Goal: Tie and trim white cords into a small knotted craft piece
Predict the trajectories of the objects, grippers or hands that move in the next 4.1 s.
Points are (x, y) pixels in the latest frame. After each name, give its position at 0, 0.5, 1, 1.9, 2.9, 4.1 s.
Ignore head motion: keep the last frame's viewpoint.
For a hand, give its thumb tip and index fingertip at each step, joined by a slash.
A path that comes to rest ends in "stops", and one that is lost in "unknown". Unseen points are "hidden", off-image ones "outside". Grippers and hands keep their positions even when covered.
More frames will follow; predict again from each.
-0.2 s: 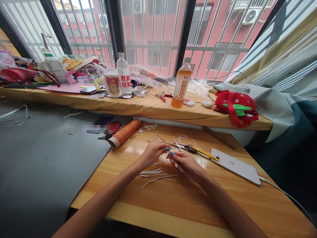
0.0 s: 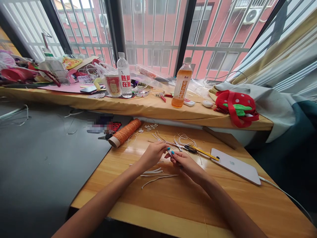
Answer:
left hand: (166, 148)/(170, 151) (166, 147)/(166, 151) (164, 146)/(164, 150) (170, 149)/(170, 152) (169, 148)/(170, 153) (167, 144)/(167, 152)
right hand: (170, 152)/(167, 159) (171, 151)/(168, 155) (170, 154)/(165, 154) (171, 153)/(167, 152) (170, 155)/(167, 161) (172, 156)/(163, 151)

